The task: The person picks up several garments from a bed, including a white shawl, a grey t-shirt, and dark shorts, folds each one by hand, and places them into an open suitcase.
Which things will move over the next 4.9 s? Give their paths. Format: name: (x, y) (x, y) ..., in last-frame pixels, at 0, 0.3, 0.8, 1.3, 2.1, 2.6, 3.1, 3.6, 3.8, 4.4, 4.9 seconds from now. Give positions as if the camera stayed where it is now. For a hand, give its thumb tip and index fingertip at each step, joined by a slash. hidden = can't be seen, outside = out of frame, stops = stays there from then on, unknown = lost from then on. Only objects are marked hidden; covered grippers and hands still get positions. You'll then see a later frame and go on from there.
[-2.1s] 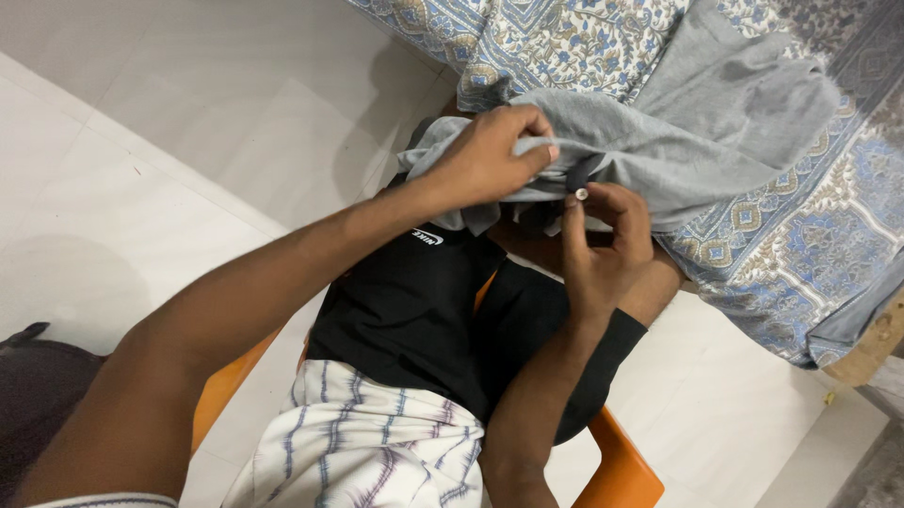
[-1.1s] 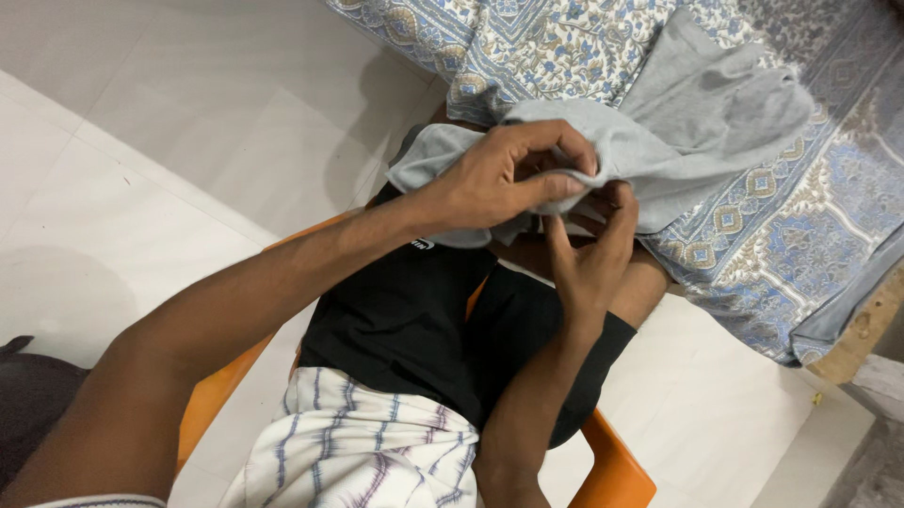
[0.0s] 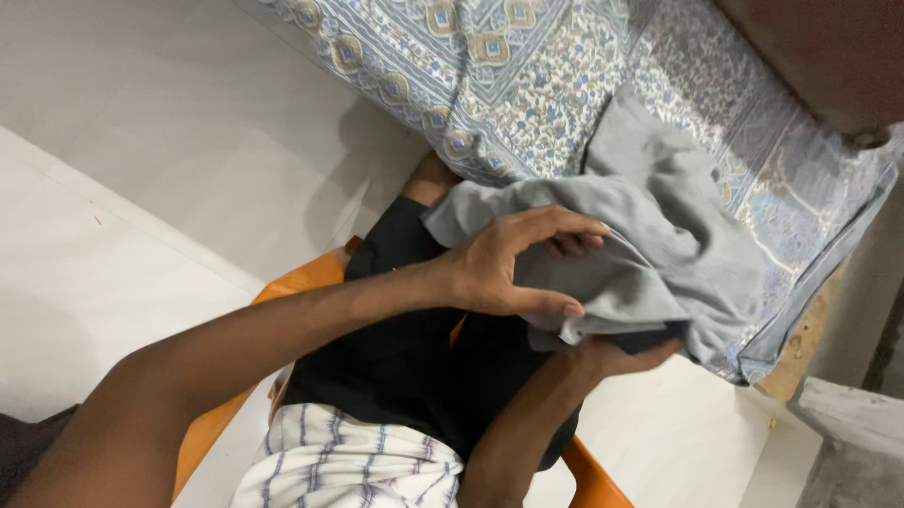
grey button shirt: (636, 247) (680, 291) (610, 349) (562, 200) (575, 207) (501, 164) (496, 177) (511, 200) (506, 214) (497, 211) (544, 252)
left hand: (571, 321)/(601, 232) (564, 319)/(586, 202) (522, 317)/(565, 288) (514, 184)/(540, 156) (520, 186)/(546, 201) (457, 119)/(496, 134) (457, 123)/(455, 149) (528, 192)/(522, 212) (525, 191)/(515, 214) (526, 196)/(509, 205) (529, 266)/(510, 240)
right hand: (682, 328)/(684, 280) (689, 316)/(684, 268) (710, 327)/(700, 274) (668, 277)/(643, 230) (663, 265)/(630, 213) (565, 241)/(583, 216) (586, 248)/(582, 233) (541, 272)/(556, 239) (516, 294)/(534, 253) (548, 221)/(550, 217) (539, 247)/(535, 237)

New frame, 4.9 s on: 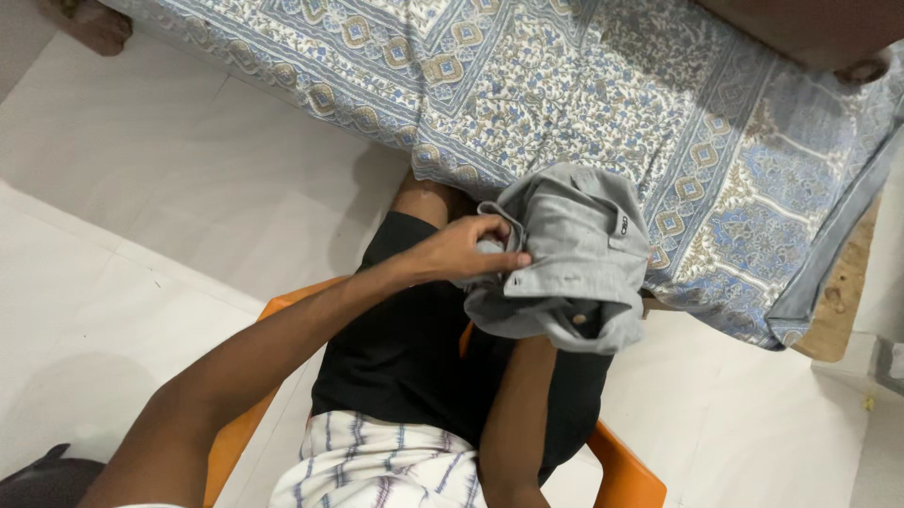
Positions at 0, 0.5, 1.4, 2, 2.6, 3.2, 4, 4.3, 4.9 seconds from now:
grey button shirt: (565, 258) (553, 253) outside outside stops
left hand: (523, 265)/(508, 246) (518, 263)/(519, 255) outside outside outside outside outside outside outside
right hand: (541, 248)/(536, 240) (569, 240)/(561, 224) (573, 214)/(569, 196) (604, 170)/(608, 162) (581, 183)/(583, 178) (587, 179)/(588, 174) (600, 163)/(599, 158) (610, 162)/(697, 159) (762, 150)/(855, 118)

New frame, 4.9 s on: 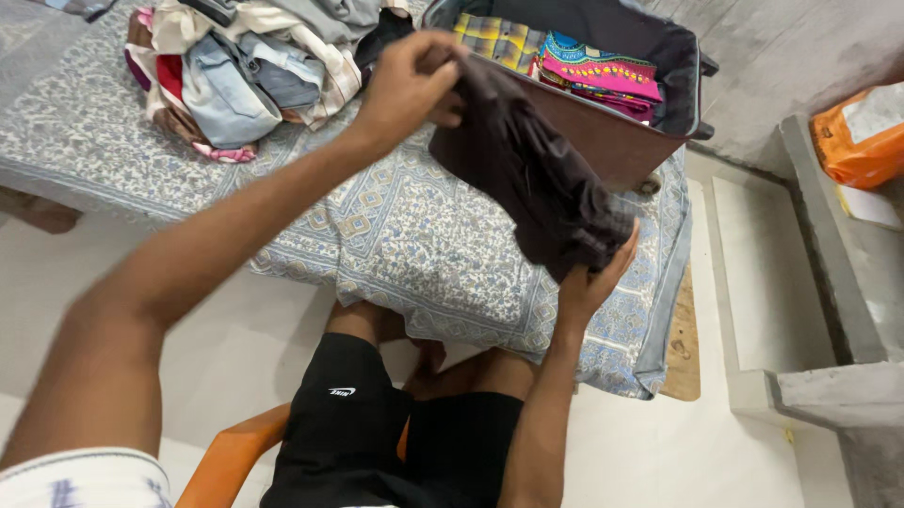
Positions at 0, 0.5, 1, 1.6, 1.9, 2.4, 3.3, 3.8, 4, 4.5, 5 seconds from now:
dark brown drawstring pants: (530, 169) (476, 259) (475, 265) (462, 263) (465, 262) (461, 268) (410, 267) (401, 279) (394, 277) (397, 289) (424, 317)
left hand: (451, 76)/(460, 63) (385, 285)/(386, 272) (397, 313)/(399, 285) (415, 350)/(419, 331) (420, 368)/(426, 344) (421, 380)/(434, 345) (331, 266)/(341, 248) (296, 255)/(333, 246) (293, 251)/(326, 239) (336, 280)/(334, 247) (391, 350)/(391, 323)
right hand: (586, 252)/(630, 224) (528, 317)/(553, 304) (563, 336)/(575, 324) (519, 325)/(536, 310) (510, 317)/(531, 303) (491, 311)/(499, 296) (418, 312)/(441, 281) (464, 307)/(463, 292) (494, 313)/(495, 294) (528, 332)/(527, 319) (399, 345)/(405, 320)

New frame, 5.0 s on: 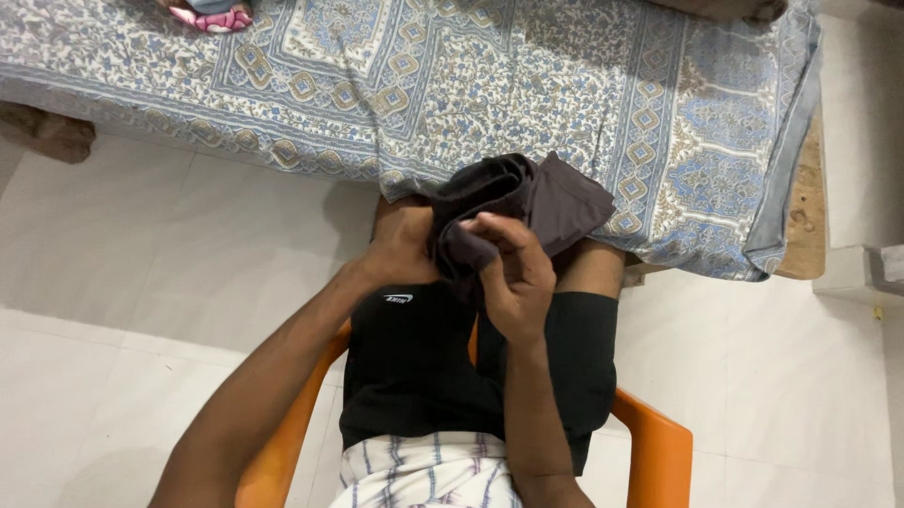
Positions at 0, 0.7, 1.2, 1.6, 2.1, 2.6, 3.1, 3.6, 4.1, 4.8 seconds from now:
dark brown drawstring pants: (508, 212) (400, 169) (454, 188) (464, 179) (495, 197) (484, 200) (487, 233) (434, 188) (429, 188) (510, 224)
left hand: (454, 258)/(451, 228) (358, 187)/(378, 178) (339, 160)/(361, 139) (397, 189)/(381, 144) (452, 236)/(448, 209) (446, 223)/(440, 196) (447, 241)/(461, 212) (375, 167)/(371, 147) (395, 178)/(411, 162) (443, 205)/(444, 180)
right hand: (479, 248)/(485, 218) (498, 231)/(503, 184) (650, 229)/(639, 206) (616, 211)/(611, 194) (519, 224)/(512, 221) (534, 221)/(518, 240) (505, 249)/(508, 260) (688, 235)/(665, 215) (458, 259)/(496, 192) (610, 211)/(582, 185)

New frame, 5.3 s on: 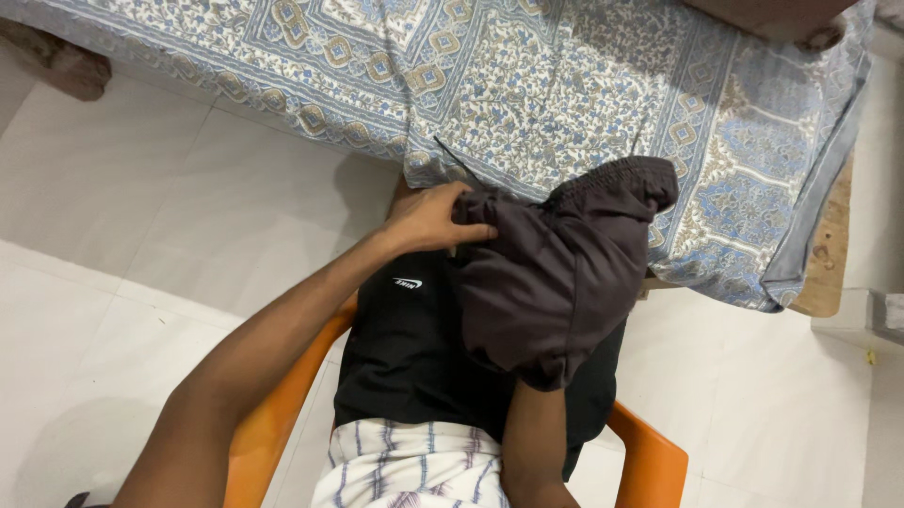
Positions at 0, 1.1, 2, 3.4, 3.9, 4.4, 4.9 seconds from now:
dark brown drawstring pants: (558, 268) (506, 200) (519, 181) hidden hidden hidden hidden
left hand: (493, 238)/(471, 197) (455, 194)/(469, 143) (480, 200)/(460, 124) outside unknown
right hand: (587, 266)/(565, 229) (624, 209)/(589, 184) (550, 182)/(517, 170) outside outside outside outside

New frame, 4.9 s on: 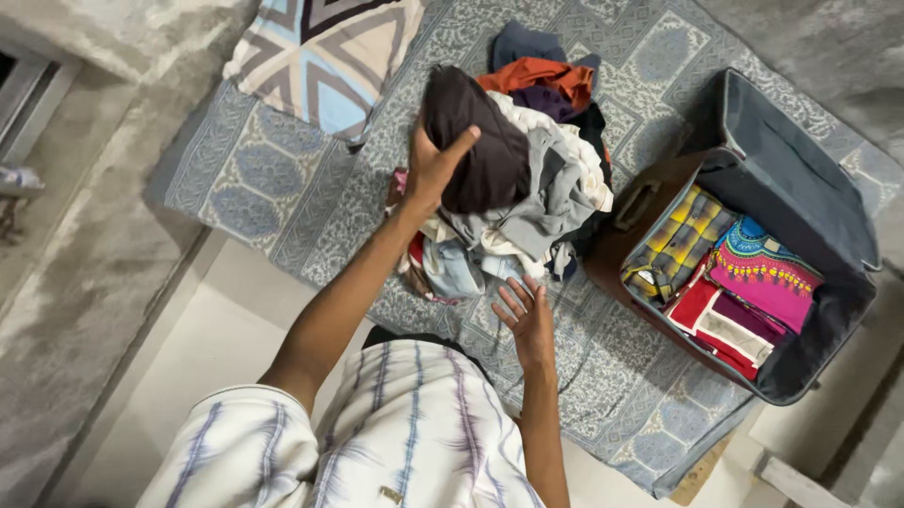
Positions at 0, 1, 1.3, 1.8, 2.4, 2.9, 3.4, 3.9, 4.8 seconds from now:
grey button shirt: (544, 205) (476, 160) (453, 117) (480, 84) (480, 84) hidden hidden hidden hidden
dark brown drawstring pants: (476, 141) outside outside outside hidden hidden hidden hidden hidden
light blue jeans: (459, 265) (459, 265) (459, 265) (452, 223) (458, 239) (538, 168) (519, 116) stops
cream garment: (494, 243) (435, 198) (445, 184) (413, 109) (413, 109) (413, 109) (413, 109) (413, 109) hidden
white and beige plaid shirt: (582, 169) (582, 169) (582, 169) (582, 169) (582, 169) (601, 139) (575, 124) (575, 124) (514, 226)
red, purple and white cloth: (415, 250) (415, 250) (415, 250) (415, 250) (415, 250) (415, 250) (415, 250) (420, 211) (432, 128)
left hand: (474, 134)/(441, 100) (470, 192)/(459, 207) (438, 133)/(430, 141) (431, 196)/(431, 198) (422, 209)/(432, 239) (477, 107)/(483, 114) (436, 147)/(442, 159) (420, 204)/(398, 203) (414, 128)/(407, 114)
right hand: (544, 289)/(526, 276) (474, 207)/(488, 198) (490, 199)/(507, 194) (468, 225)/(515, 225) (472, 232)/(470, 223) (573, 195)/(570, 161) (547, 166)/(549, 167) (491, 223)/(506, 216) (531, 228)/(519, 228)

